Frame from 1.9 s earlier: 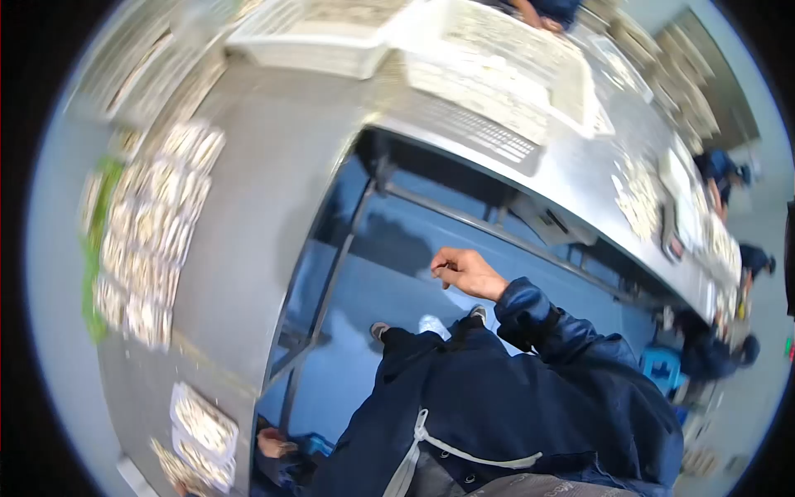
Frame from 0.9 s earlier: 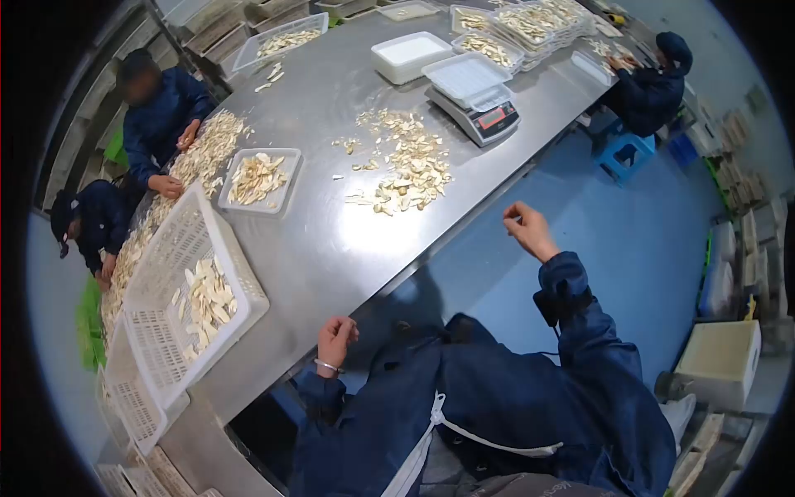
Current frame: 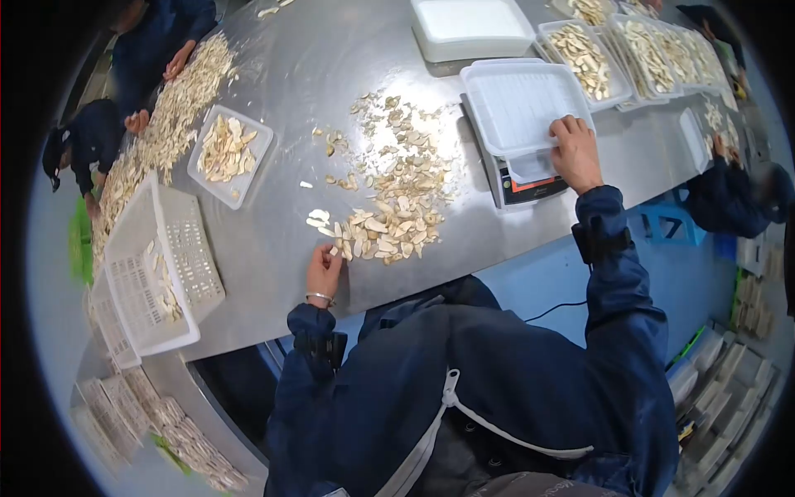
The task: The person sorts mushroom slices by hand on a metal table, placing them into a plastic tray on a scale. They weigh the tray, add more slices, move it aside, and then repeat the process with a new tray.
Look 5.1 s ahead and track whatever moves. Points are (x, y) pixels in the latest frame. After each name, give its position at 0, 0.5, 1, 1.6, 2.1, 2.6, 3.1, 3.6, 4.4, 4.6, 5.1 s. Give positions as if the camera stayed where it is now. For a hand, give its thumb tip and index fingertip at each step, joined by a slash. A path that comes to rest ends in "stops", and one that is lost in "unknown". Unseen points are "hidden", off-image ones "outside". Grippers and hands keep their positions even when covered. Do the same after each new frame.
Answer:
translucent white plastic tray: (527, 107) (365, 179) (279, 275) stops
handful of pale mushroom slices: hidden hidden hidden hidden hidden hidden (329, 264) (324, 280) (314, 282) (317, 290) (316, 291)
left hand: (338, 256)/(332, 248) (295, 255)/(323, 239) (278, 311)/(284, 304) (324, 321)/(330, 315) (323, 249)/(342, 242) (315, 263)/(329, 266) (314, 254)/(332, 251) (316, 269)/(326, 270) (299, 268)/(315, 260) (306, 276)/(317, 268) (305, 274)/(317, 271)
right hand: (561, 145)/(555, 134) (431, 196)/(416, 191) (376, 188)/(372, 175) (355, 183)/(351, 175) (344, 211)/(344, 205) (341, 184)/(341, 179) (316, 225)/(318, 220) (319, 213)/(322, 207) (305, 232)/(309, 225) (309, 223)/(312, 216) (321, 230)/(322, 223)

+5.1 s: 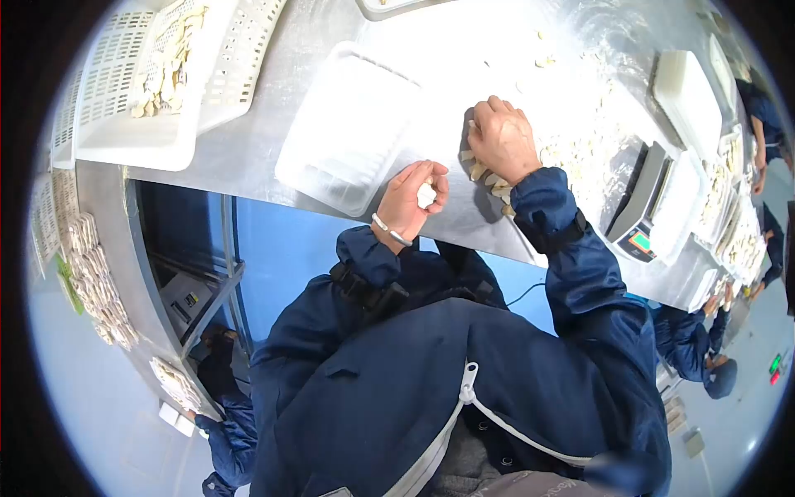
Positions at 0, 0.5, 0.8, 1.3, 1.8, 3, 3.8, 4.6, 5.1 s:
handful of pale mushroom slices: (426, 194) (436, 193) (439, 195) (455, 192) hidden (502, 130) (360, 119) stops
left hand: (427, 163)/(444, 172) (446, 168)/(457, 173) (452, 171)/(461, 178) (475, 177)/(482, 180) (496, 167)/(493, 152) (541, 146)/(535, 143) (419, 109)/(422, 104) (542, 158)/(546, 150) (556, 166)/(560, 148)
right hand: (477, 127)/(484, 122) (497, 163)/(485, 152) (522, 161)/(520, 151) (524, 167)/(521, 155) (581, 158)/(573, 153) (590, 169)/(585, 166) (566, 156)/(566, 150) (578, 181)/(584, 178) (618, 212)/(613, 209)

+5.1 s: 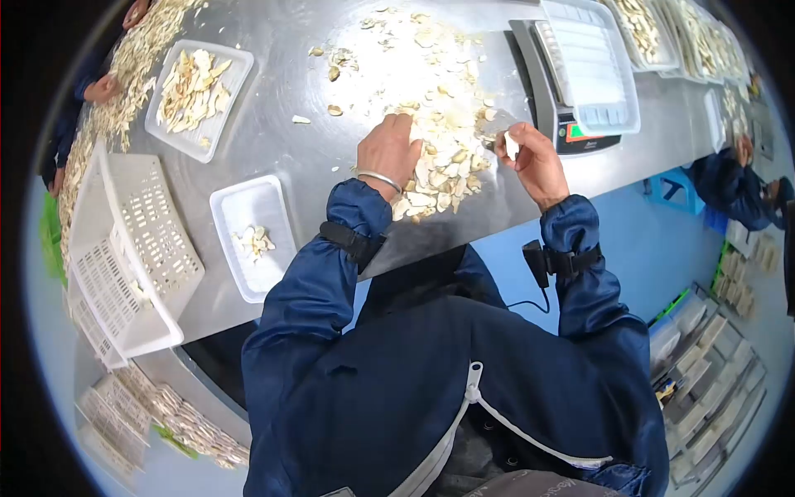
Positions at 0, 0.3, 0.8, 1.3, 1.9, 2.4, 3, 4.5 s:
handful of pale mushroom slices: hidden hidden (411, 143) (427, 137) (447, 131) (392, 139) hidden (406, 109)
left hand: (417, 143)/(408, 125) (413, 142)/(415, 126) (411, 148)/(408, 139) (459, 130)/(460, 115) (456, 137)/(445, 132) (414, 140)/(411, 137) (454, 125)/(435, 121) (406, 115)/(407, 103)
right hand: (511, 131)/(504, 133) (494, 128)/(486, 124) (475, 125)/(476, 117) (506, 143)/(506, 140) (513, 164)/(515, 161) (488, 151)/(486, 147) (512, 155)/(509, 150) (452, 126)/(449, 117)

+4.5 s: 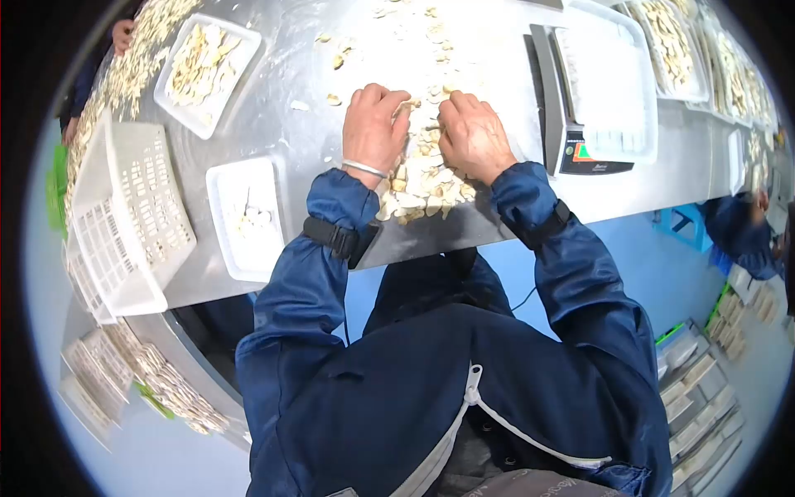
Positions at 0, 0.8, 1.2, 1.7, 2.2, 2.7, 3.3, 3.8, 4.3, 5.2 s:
handful of pale mushroom slices: (402, 107) (396, 111) (407, 114) (420, 117) (256, 225) stops
left hand: (403, 113)/(405, 101) (418, 117)/(418, 111) (443, 128)/(440, 121) (420, 124)/(422, 108) (317, 197)/(310, 184) (412, 173)/(404, 163) (391, 169)/(379, 163) (383, 165)/(386, 153) (404, 163)/(411, 155) (400, 165)/(404, 153)
right hand: (451, 129)/(449, 119) (473, 127)/(471, 116) (505, 171)/(504, 166) (500, 180)/(498, 176) (465, 164)/(459, 156) (437, 152)/(433, 141) (449, 161)/(446, 155) (440, 149)/(435, 140) (475, 147)/(464, 144) (464, 145)/(459, 141)

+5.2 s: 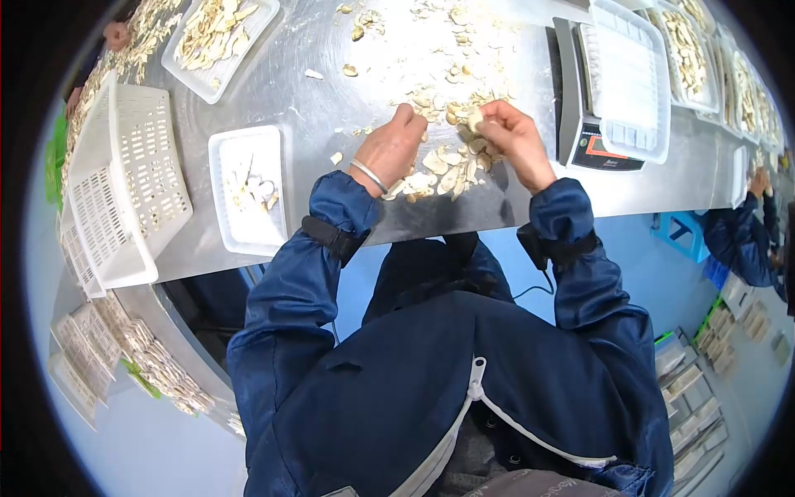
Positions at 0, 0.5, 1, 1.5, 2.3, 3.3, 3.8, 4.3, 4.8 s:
handful of pale mushroom slices: hidden hidden hidden hidden hidden (367, 187) (364, 204) (389, 218) (250, 228)
left hand: (413, 141)/(419, 128) (233, 186)/(230, 173) (362, 184)/(356, 171) (357, 197)/(358, 187) (307, 187)/(296, 186) (375, 191)/(374, 176) (371, 205)/(377, 198) (376, 190)/(401, 191) (231, 215)/(252, 203)
right hand: (482, 126)/(477, 121) (301, 180)/(301, 170) (421, 168)/(410, 157) (417, 174)/(412, 163) (429, 166)/(420, 159) (466, 172)/(461, 169) (434, 180)/(423, 169) (426, 188)/(424, 178) (436, 181)/(432, 172)

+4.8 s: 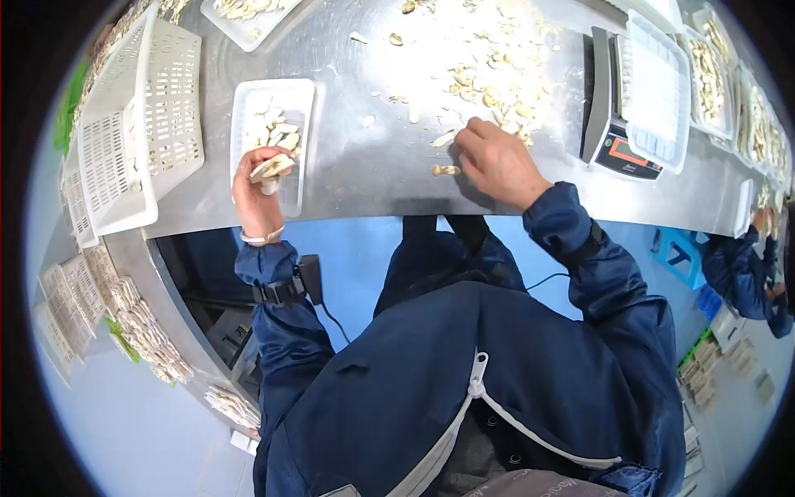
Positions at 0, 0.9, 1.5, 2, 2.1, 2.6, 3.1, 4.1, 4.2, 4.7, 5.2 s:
handful of pale mushroom slices: (272, 170) (288, 147) hidden hidden hidden hidden hidden hidden hidden hidden hidden
handful of pale mushroom slices: hidden (427, 131) (416, 113) (442, 134) (447, 138) (472, 160) (499, 144) (287, 151) (296, 148) stops
left hand: (252, 156)/(276, 148) (420, 135)/(419, 129) (424, 115)/(417, 111) (477, 152)/(485, 136) (474, 154)/(477, 139) (459, 163)/(461, 153) (495, 149)/(497, 135) (272, 135)/(286, 126) (279, 136)/(281, 125) (487, 173)/(488, 163) (461, 151)/(468, 137)
right hand: (470, 154)/(467, 145) (453, 184)/(449, 176) (541, 155)/(534, 145) (536, 137)/(529, 119) (534, 135)/(530, 120) (552, 154)/(550, 152) (516, 169)/(521, 161) (509, 173)/(498, 159) (507, 171)/(501, 161) (528, 178)/(525, 168) (515, 188)/(512, 181)

